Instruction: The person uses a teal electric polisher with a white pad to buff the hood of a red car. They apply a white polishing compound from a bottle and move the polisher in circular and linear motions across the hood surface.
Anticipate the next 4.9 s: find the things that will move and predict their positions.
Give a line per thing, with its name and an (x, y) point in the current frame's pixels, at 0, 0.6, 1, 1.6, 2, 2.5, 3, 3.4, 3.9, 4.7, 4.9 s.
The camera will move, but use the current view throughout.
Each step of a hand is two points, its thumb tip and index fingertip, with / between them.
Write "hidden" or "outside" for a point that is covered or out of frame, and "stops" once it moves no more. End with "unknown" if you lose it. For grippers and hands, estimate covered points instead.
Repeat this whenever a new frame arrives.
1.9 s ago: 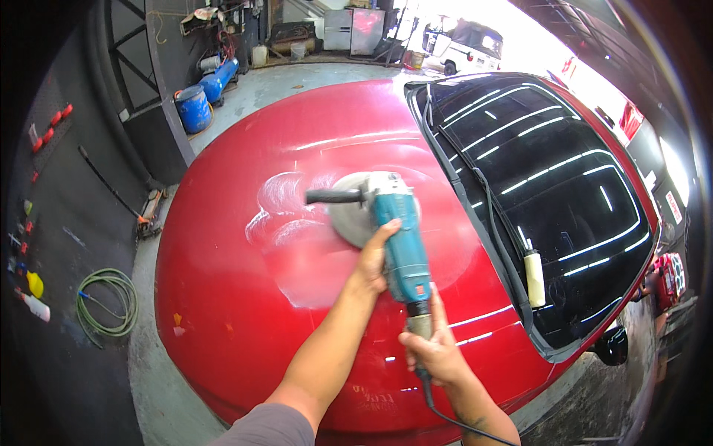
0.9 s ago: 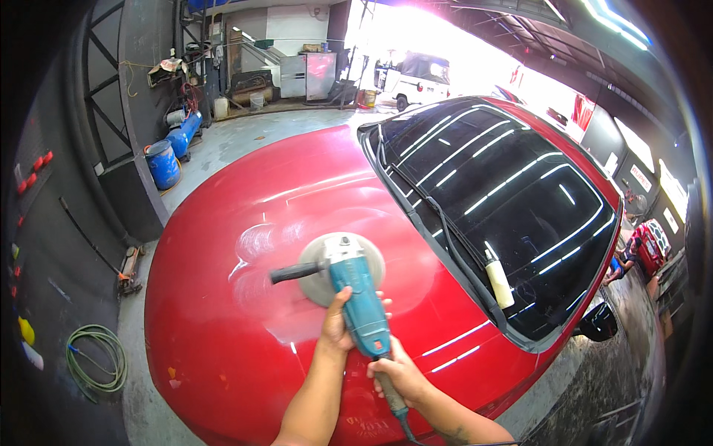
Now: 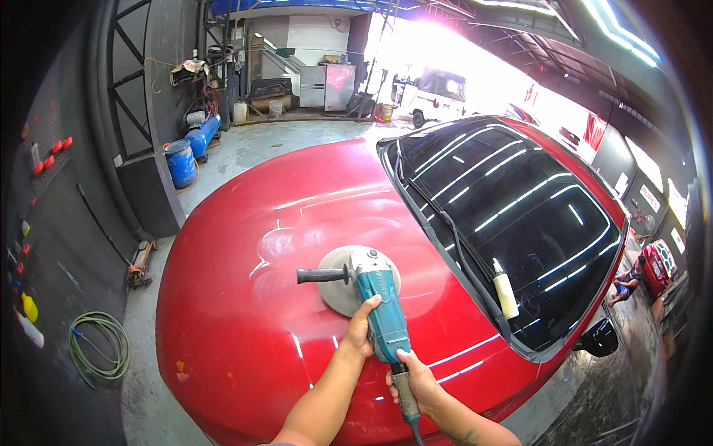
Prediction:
teal electric polisher with white pad: (377, 295) (334, 299) (316, 303) (433, 295) (442, 303) (388, 325) (335, 336) (283, 353) (449, 326) (369, 346) (328, 352)
left hand: (376, 297)/(394, 301) (329, 300)/(355, 304) (304, 306)/(332, 304) (427, 293)/(443, 302) (443, 300)/(454, 309) (387, 327)/(402, 331) (324, 343)/(354, 342) (269, 361)/(301, 347) (451, 329)/(462, 334) (365, 351)/(387, 350) (319, 357)/(350, 354)
right hand: (399, 350)/(392, 360) (360, 352)/(357, 355) (342, 391)/(358, 344) (428, 388)/(454, 347) (449, 399)/(465, 353) (400, 429)/(417, 378) (360, 441)/(375, 386) outside/(334, 392) (442, 423)/(471, 380) (378, 441)/(407, 392) (350, 443)/(372, 391)

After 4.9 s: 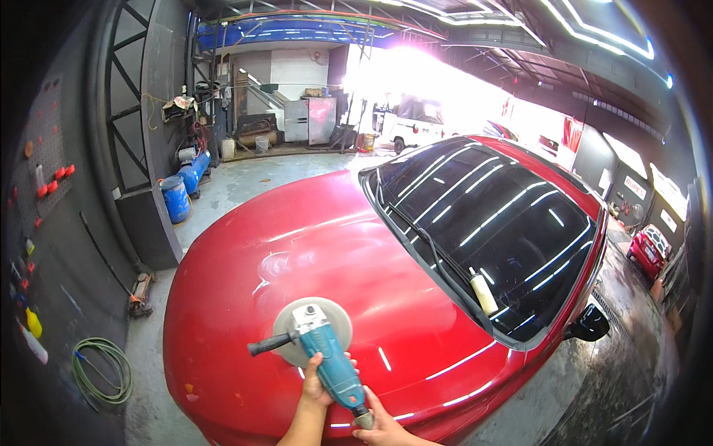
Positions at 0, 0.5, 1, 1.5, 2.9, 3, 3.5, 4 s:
teal electric polisher with white pad: (323, 349) (363, 321) (436, 291) (402, 229) (438, 309) (422, 300) (318, 307) (312, 284)
left hand: (316, 354)/(343, 352) (361, 327)/(383, 326) (449, 290)/(454, 295) (408, 221)/(418, 227) (444, 313)/(452, 315) (427, 304)/(439, 307) (310, 312)/(339, 310) (306, 282)/(331, 282)
right hand: (349, 431)/(365, 382) (396, 399)/(408, 359) (477, 350)/(488, 315) (441, 265)/(443, 238) (468, 377)/(480, 342) (453, 368)/(463, 333) (362, 375)/(362, 334) (350, 344)/(346, 314)

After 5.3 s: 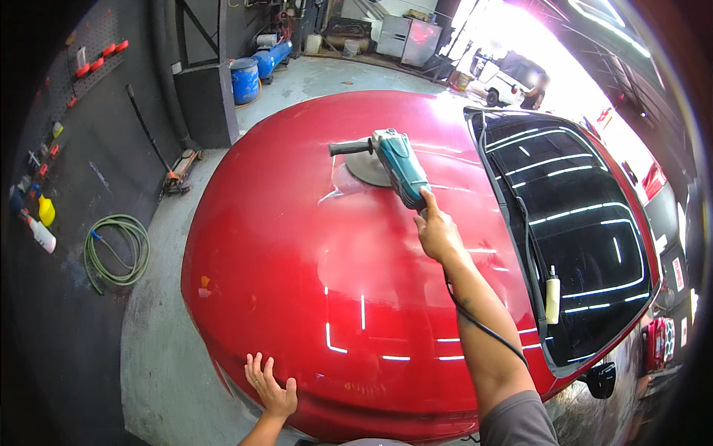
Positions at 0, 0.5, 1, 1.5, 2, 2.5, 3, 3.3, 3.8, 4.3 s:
teal electric polisher with white pad: (398, 159) (393, 159) (468, 169) (432, 166) (375, 173) (471, 195) (436, 195) (396, 192) (393, 198) (485, 224)
right hand: (418, 219)/(425, 189) (410, 218)/(429, 185) (479, 230)/(499, 194) (454, 230)/(469, 190) (410, 241)/(424, 194) (490, 260)/(506, 219) (472, 263)/(480, 217) (443, 256)/(445, 208) (446, 265)/(447, 216) (511, 295)/(525, 250)

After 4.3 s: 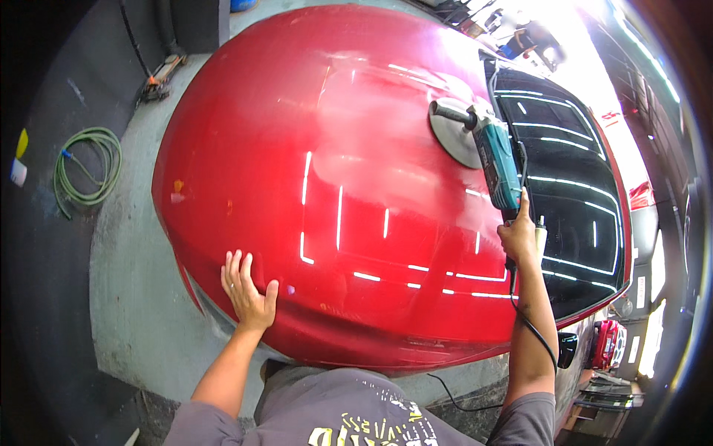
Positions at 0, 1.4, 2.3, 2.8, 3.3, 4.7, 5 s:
teal electric polisher with white pad: (492, 151) (486, 161) (483, 175) (484, 188) (373, 146) (390, 160) (499, 222)
right hand: (507, 228)/(528, 188) (495, 239)/(519, 198) (496, 258)/(520, 216) (493, 275)/(519, 231) (428, 234)/(438, 183) (440, 255)/(451, 204) (496, 307)/(526, 269)

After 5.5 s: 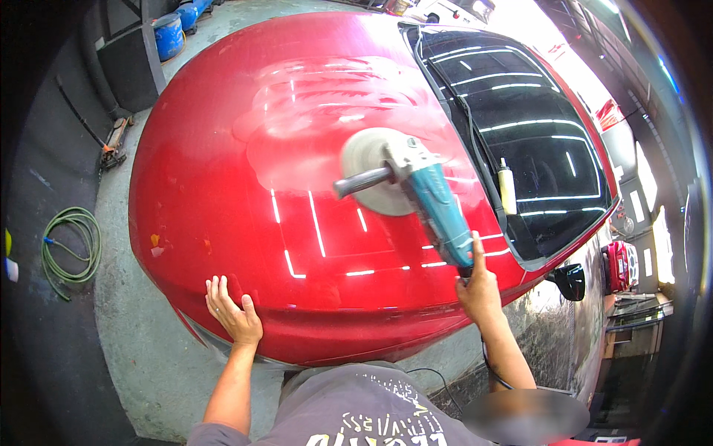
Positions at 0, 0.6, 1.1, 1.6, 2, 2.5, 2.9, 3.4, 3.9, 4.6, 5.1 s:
teal electric polisher with white pad: (429, 194) (314, 168) (463, 180) (302, 154) (343, 134) (438, 159) (319, 164) (376, 133) (422, 118) (324, 112) (443, 147)
right hand: (463, 282)/(479, 232) (391, 245)/(383, 192) (482, 260)/(501, 215) (380, 231)/(371, 176) (405, 216)/(405, 163) (469, 244)/(484, 196) (397, 239)/(391, 186) (430, 215)/(434, 163) (452, 186)/(463, 142) (386, 178)/(383, 129) (473, 225)/(487, 178)

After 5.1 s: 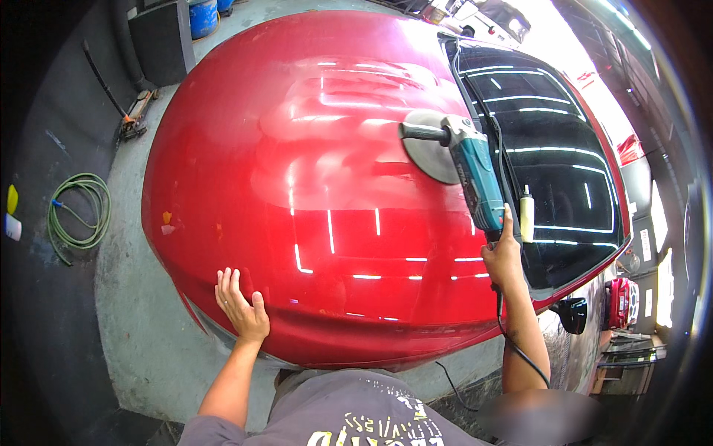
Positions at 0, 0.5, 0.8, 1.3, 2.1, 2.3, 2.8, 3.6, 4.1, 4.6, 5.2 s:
teal electric polisher with white pad: (471, 166) (332, 164) (418, 173) (468, 209) (327, 191) (376, 208) (494, 238) (458, 248) (385, 217) (505, 213) (483, 108)
right hand: (490, 248)/(510, 203) (407, 245)/(405, 191) (458, 262)/(473, 211) (478, 297)/(507, 253) (365, 303)/(373, 240) (395, 325)/(414, 260) (464, 335)/(492, 295) (436, 364)/(460, 306) (398, 341)/(414, 274) (508, 296)/(532, 264) (503, 164)/(514, 139)

